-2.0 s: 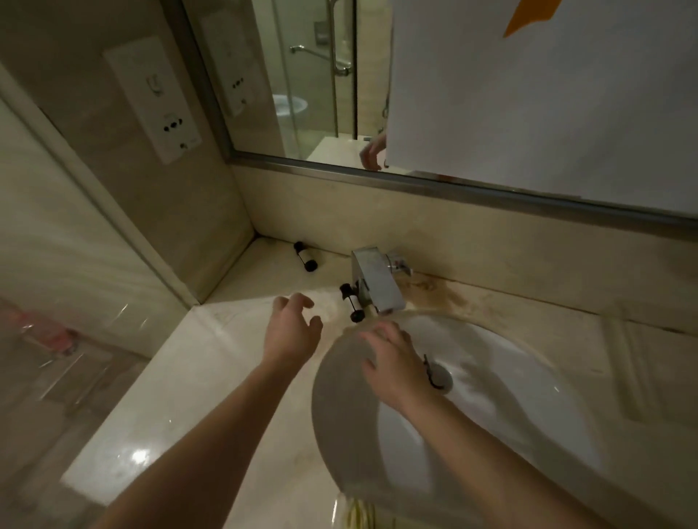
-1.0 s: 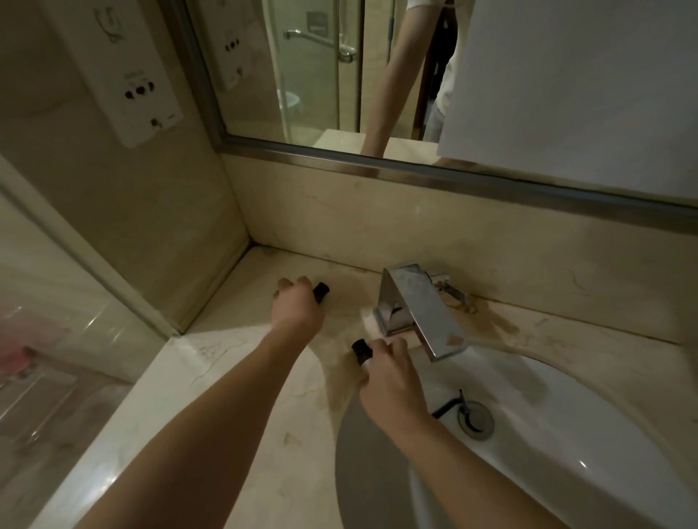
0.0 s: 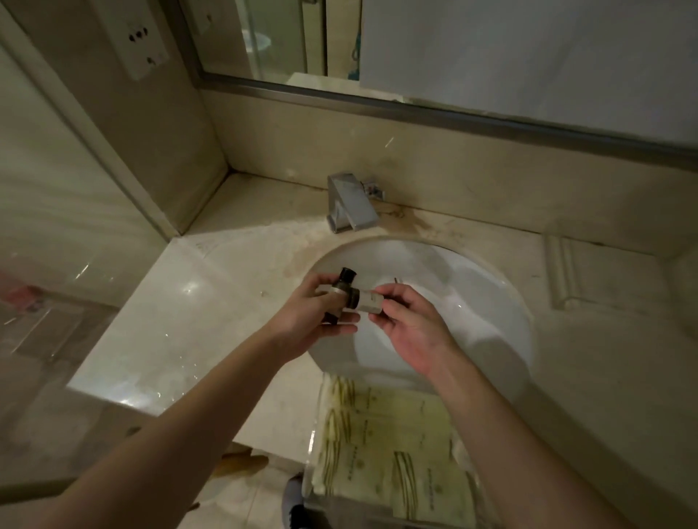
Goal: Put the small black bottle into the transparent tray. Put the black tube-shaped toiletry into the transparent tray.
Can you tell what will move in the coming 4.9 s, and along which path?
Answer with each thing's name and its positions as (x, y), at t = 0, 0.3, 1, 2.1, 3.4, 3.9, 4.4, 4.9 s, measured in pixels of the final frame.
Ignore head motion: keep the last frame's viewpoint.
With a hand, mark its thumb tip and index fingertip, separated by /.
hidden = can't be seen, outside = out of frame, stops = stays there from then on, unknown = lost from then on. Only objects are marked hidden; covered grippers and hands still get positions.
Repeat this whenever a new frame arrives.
small black bottle with pale label: (338, 296) (361, 322) (370, 409) (358, 454) hidden hidden hidden (367, 444)
small black bottle with pale label: (371, 302) (399, 334) (434, 413) (407, 455) hidden hidden hidden (415, 457)
small white tube with black cap: hidden hidden (384, 318) (384, 318) (384, 318) (385, 325) (382, 299) (405, 306)
dark disposable razor: (386, 291) (386, 291) (386, 291) (386, 291) (386, 291) (382, 309) (414, 283) (454, 309)
left hand: (346, 298)/(346, 283) (374, 331)/(367, 311) (367, 420)/(368, 381) (360, 453)/(365, 420) (376, 318)/(385, 302) (368, 324)/(379, 309) (390, 308)/(383, 285) (407, 321)/(406, 294)
right hand: (378, 304)/(376, 293) (401, 338)/(398, 326) (438, 421)/(428, 400) (411, 462)/(414, 447) (395, 309)/(383, 287) (392, 304)/(388, 299) (409, 283)/(406, 289) (447, 304)/(441, 304)

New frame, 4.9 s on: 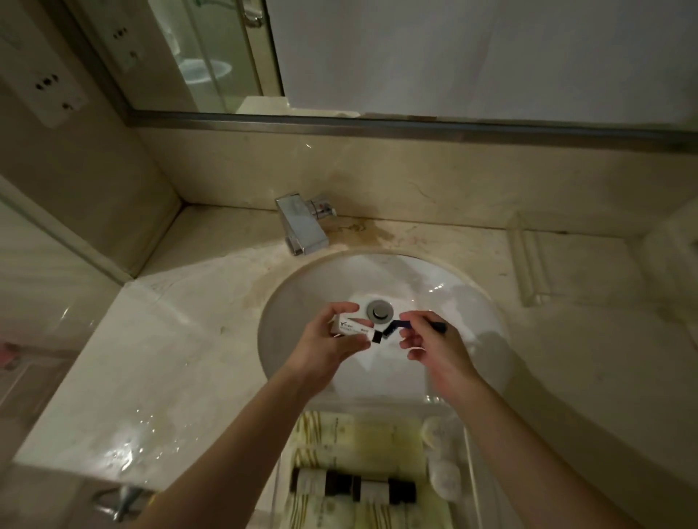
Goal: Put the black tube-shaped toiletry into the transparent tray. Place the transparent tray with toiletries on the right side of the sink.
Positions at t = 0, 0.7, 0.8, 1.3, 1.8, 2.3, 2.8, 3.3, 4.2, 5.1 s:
small white tube with black cap: (358, 329) (339, 500) outside outside outside outside stops
dark disposable razor: (412, 325) (409, 418) (410, 443) (397, 516) (396, 513) (678, 406) stops
transparent tray with yellow packets: (373, 474) (373, 474) (373, 474) (373, 474) (373, 474) (372, 455) (399, 447) (489, 408) (551, 378) (555, 375)
left hand: (365, 343)/(361, 315) (350, 485)/(342, 469) (346, 510)/(334, 489) outside/(341, 509) outside/(343, 476) (279, 474)/(282, 496) (321, 458)/(323, 489) (442, 401)/(447, 424) (531, 347)/(532, 361) (534, 340)/(536, 355)
right hand: (406, 319)/(399, 320) (421, 442)/(408, 424) (421, 465)/(406, 452) outside/(400, 525) outside/(402, 519) (455, 449)/(467, 449) (506, 451)/(515, 479) (633, 418)/(644, 443) outside outside

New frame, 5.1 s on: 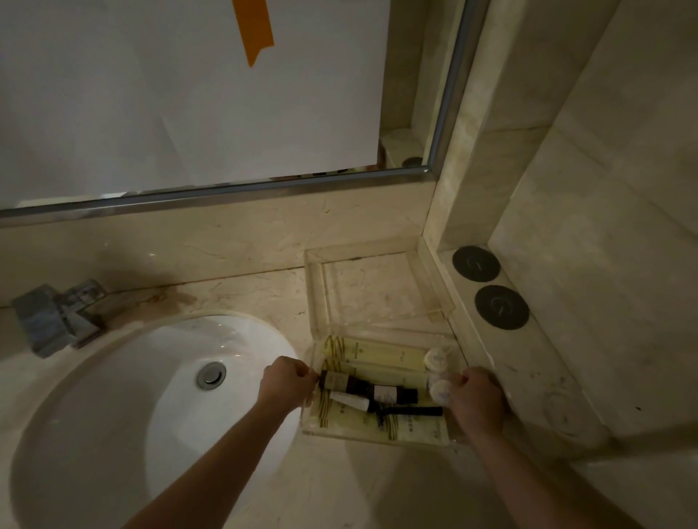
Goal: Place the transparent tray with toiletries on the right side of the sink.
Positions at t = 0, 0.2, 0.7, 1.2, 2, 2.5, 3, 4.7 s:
transparent tray with yellow packets: (381, 389) (379, 381) (364, 373) (359, 351) (360, 349) (362, 331) (360, 311) (372, 286)
left hand: (311, 376)/(313, 391) (310, 367)/(313, 379) (294, 366)/(297, 379) (294, 337)/(294, 348) (318, 349)/(292, 366) (324, 341)/(296, 351) (322, 339)/(286, 331) (337, 325)/(318, 322)
right hand: (459, 374)/(456, 386) (458, 366)/(454, 376) (440, 349)/(437, 362) (427, 340)/(426, 343) (420, 357)/(420, 374) (416, 349)/(418, 360) (417, 341)/(423, 337) (423, 314)/(428, 312)

